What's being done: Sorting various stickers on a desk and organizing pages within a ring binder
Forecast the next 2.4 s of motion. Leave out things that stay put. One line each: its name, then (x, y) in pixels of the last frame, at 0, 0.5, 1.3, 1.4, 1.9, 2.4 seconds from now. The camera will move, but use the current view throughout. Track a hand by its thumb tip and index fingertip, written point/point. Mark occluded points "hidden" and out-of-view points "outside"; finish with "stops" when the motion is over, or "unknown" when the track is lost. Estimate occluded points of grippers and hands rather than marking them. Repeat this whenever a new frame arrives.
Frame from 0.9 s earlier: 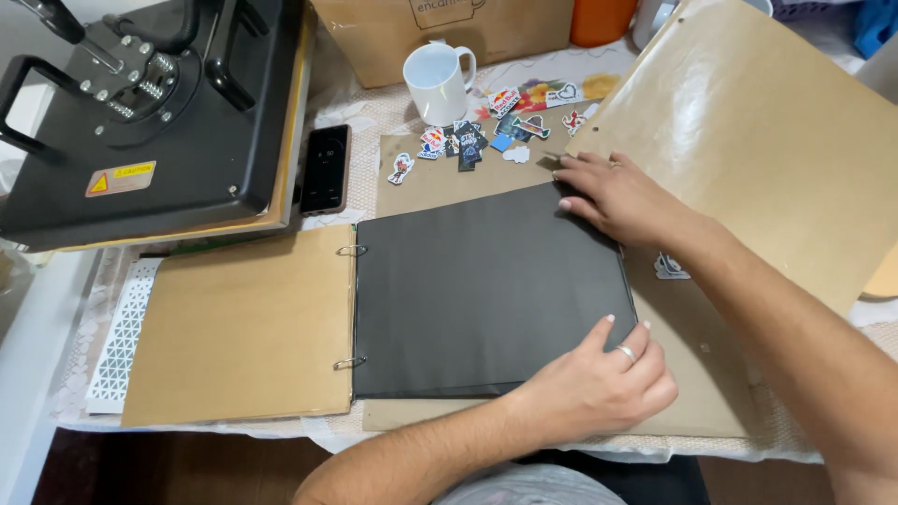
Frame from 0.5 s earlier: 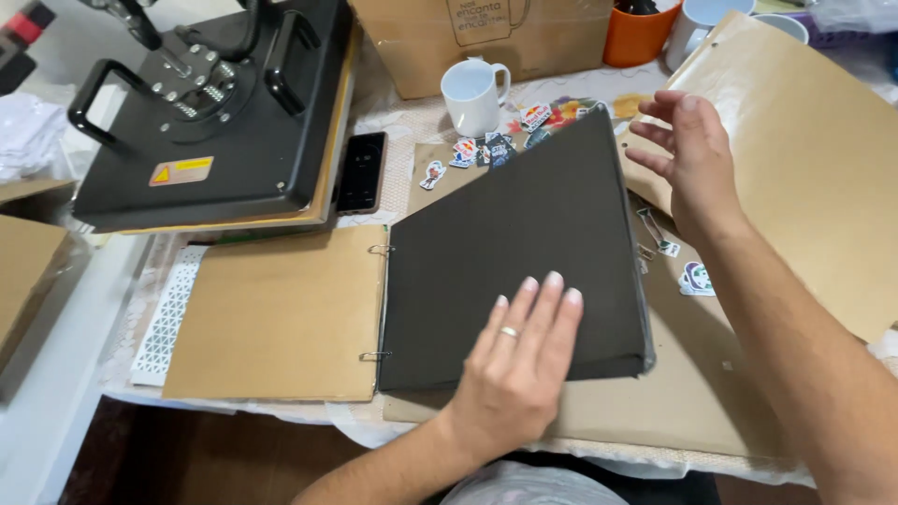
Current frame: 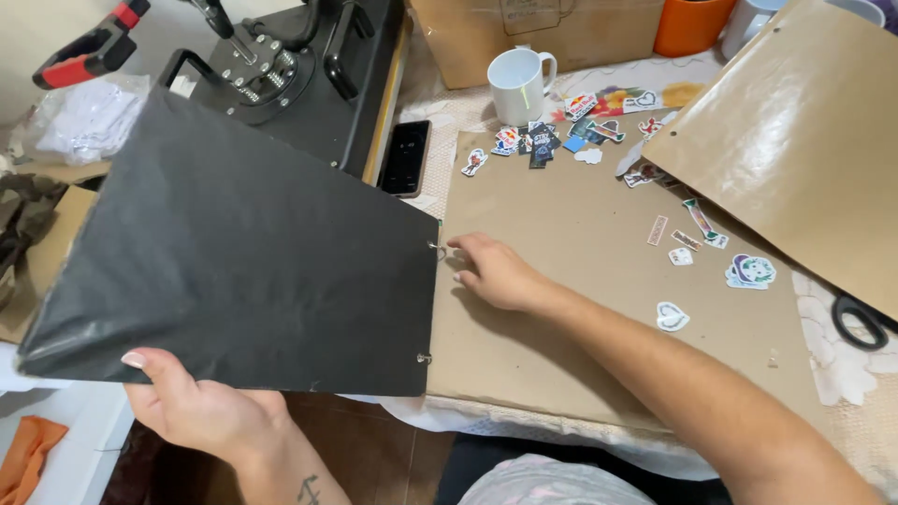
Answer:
ring binder with black pages and brown cover: (246, 274) (309, 298) (294, 325) (271, 337) (257, 273) (306, 244)
left hand: (133, 355)/(160, 348) (213, 334)/(207, 340) (241, 349)/(210, 348) (215, 389)/(202, 373) (192, 328)/(197, 317) unknown
right hand: (459, 273)/(451, 245) (433, 249)/(434, 247) (384, 313)/(388, 296) (379, 330)/(375, 311) (368, 288)/(379, 264) outside

